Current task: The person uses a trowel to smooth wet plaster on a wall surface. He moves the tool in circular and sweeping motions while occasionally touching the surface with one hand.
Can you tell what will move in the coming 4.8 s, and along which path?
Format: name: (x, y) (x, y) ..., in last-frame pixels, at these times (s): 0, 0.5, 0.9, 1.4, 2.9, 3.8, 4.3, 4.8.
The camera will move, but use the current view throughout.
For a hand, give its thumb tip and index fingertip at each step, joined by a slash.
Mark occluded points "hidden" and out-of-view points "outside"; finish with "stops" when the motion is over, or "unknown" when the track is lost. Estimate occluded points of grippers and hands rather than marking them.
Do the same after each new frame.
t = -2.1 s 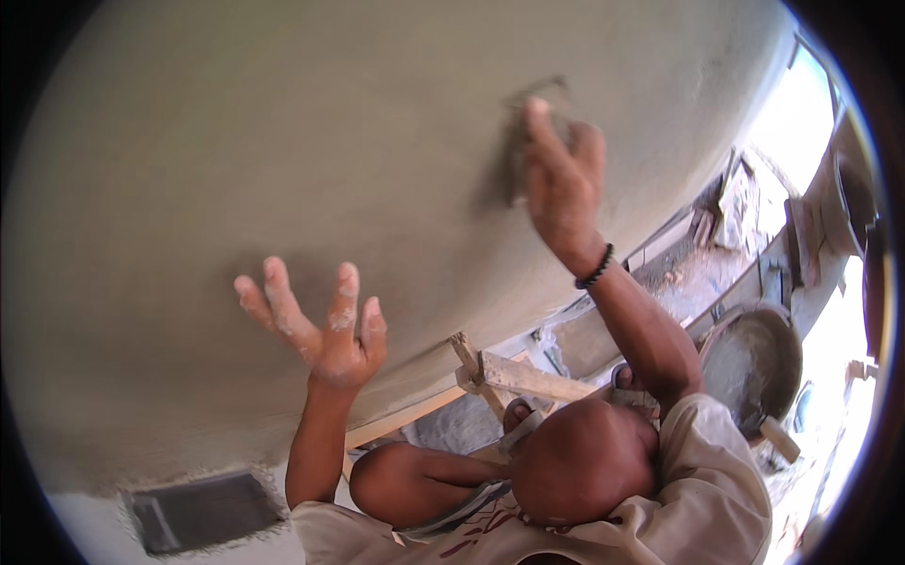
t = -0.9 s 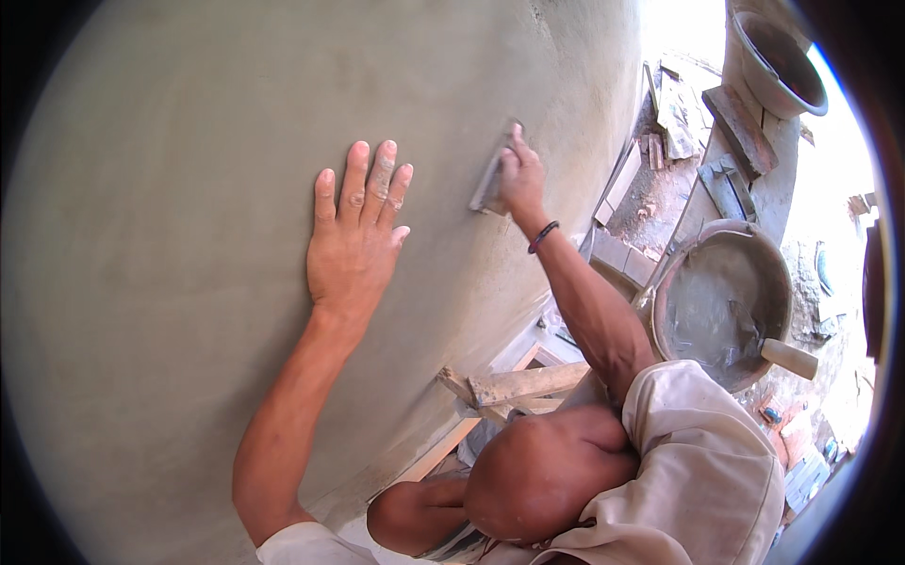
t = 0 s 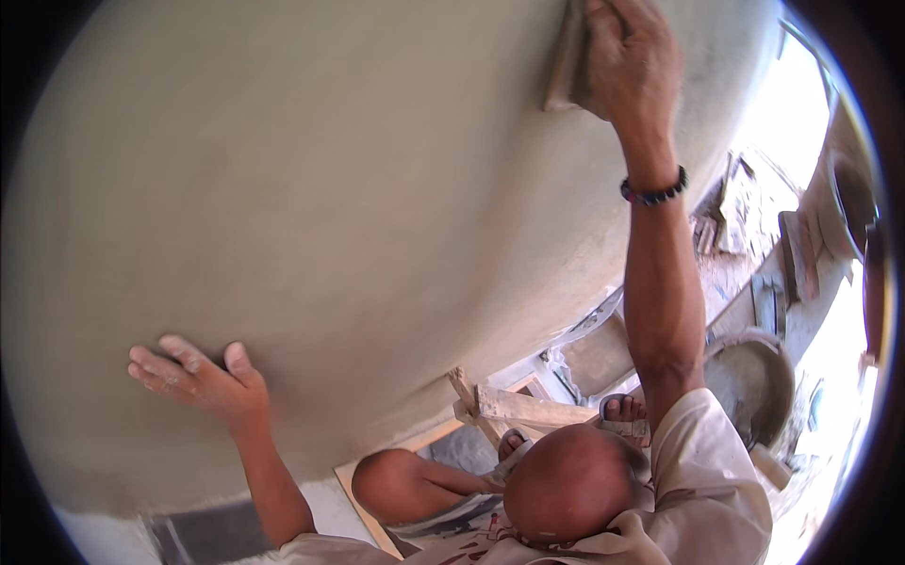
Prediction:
small rectangular plastering trowel: (571, 54) (527, 158) (495, 237) (571, 155) (187, 337) (51, 347) hidden hidden
left hand: (230, 334)/(167, 322) (230, 391)/(177, 400) (223, 396)/(176, 411) (258, 416)/(225, 429) (237, 405)/(205, 417) unknown
right hand: (607, 21)/outside (528, 164)/(528, 118) (499, 246)/(487, 215) (579, 144)/(586, 107) (230, 343)/(183, 360) (78, 326)/(48, 369) unknown

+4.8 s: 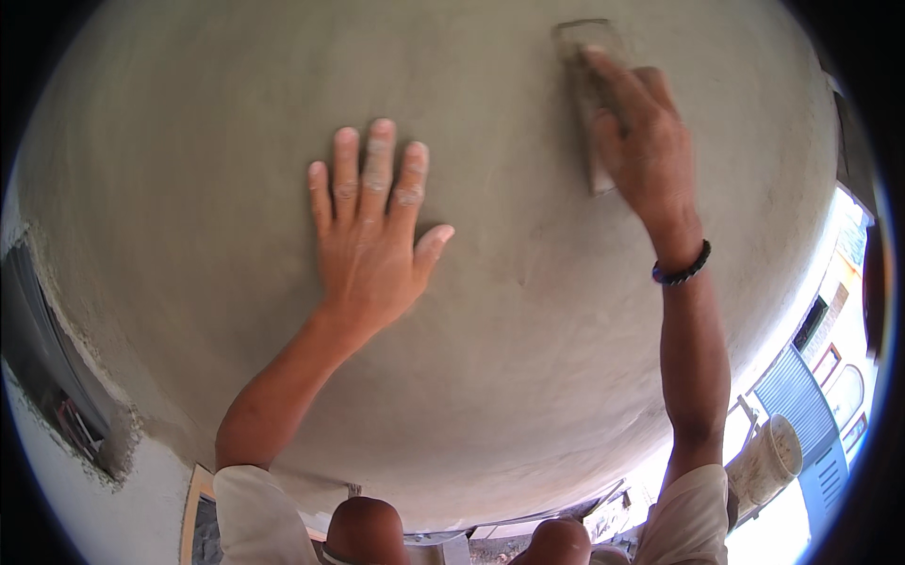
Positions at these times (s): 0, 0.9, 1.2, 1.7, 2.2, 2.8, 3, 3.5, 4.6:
small rectangular plastering trowel: (594, 102) (539, 196) (534, 198) (601, 214) (572, 156) (507, 243) (531, 211) (508, 240) (623, 296)
left hand: (440, 227)/(416, 147) (394, 197)/(282, 151) (378, 235)/(275, 189) (410, 237)/(330, 179) (400, 243)/(320, 190) (402, 247)/(323, 193) (385, 239)/(303, 187) (407, 253)/(337, 188) (500, 352)/(550, 313)
right hand: (602, 122)/(584, 66) (559, 226)/(508, 181) (561, 232)/(506, 187) (606, 231)/(575, 180) (577, 190)/(532, 132) (538, 269)/(481, 232) (555, 260)/(504, 215) (543, 290)/(497, 249) (624, 315)/(622, 276)

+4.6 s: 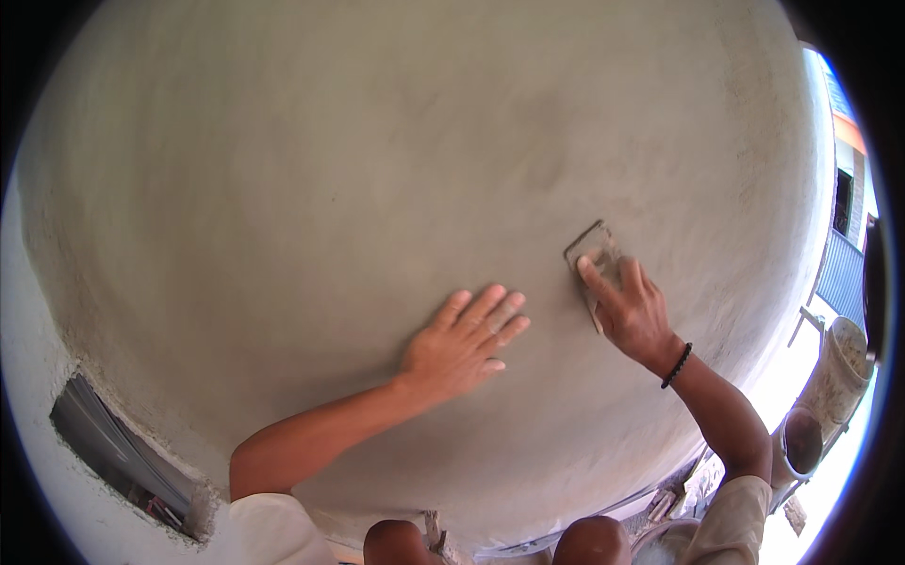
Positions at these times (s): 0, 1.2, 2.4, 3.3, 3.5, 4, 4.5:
small rectangular plastering trowel: (597, 268) (647, 31) outside (246, 212) (392, 200) (263, 341) (200, 265)
left hand: (496, 360)/(525, 311) (267, 54)/(238, 15) (226, 160)/(194, 120) (182, 284)/(148, 262) (187, 330)/(154, 319) (237, 412)/(214, 409) (294, 466)/(282, 470)
right hand: (610, 286)/(584, 250) (646, 21)/outside outside (289, 209)/(237, 212) (430, 205)/(361, 205) (299, 342)/(259, 344) (217, 263)/(188, 268)

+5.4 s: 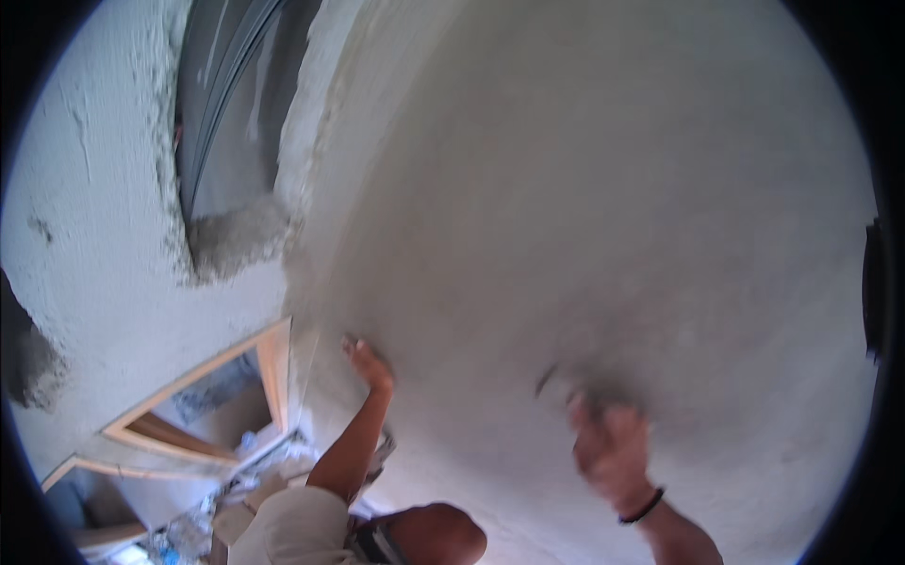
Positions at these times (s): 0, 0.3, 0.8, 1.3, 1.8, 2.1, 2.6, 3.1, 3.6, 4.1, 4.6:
small rectangular plastering trowel: (583, 398) (809, 409) (687, 472) (761, 414) (834, 394) hidden (796, 374) hidden hidden hidden hidden
left hand: (357, 342)/(347, 338) (378, 349)/(365, 346) (472, 329)/(436, 287) (693, 394)/(722, 332) (703, 398)/(742, 352) (704, 394)/(741, 341) (736, 370)/(786, 320) (753, 391)/(801, 359) (768, 429)/(814, 405) (758, 444)/(807, 428) (748, 466)/(793, 453)
right hand: (583, 441)/(580, 407) (790, 440)/(821, 417) (679, 505)/(694, 486) (758, 446)/(792, 423) (819, 422)/(847, 406) unknown

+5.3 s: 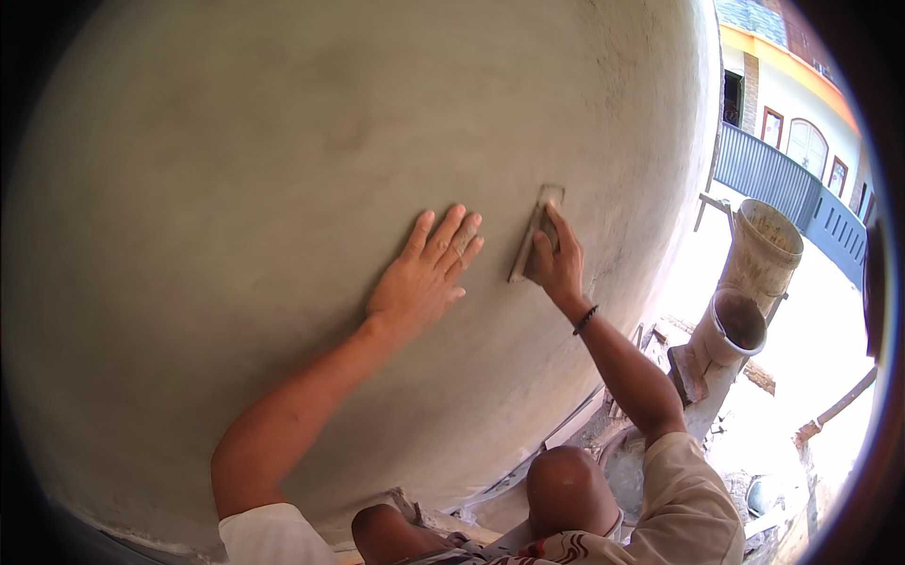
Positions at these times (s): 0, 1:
left hand: (467, 289)/(484, 237) (249, 317)/(195, 280)

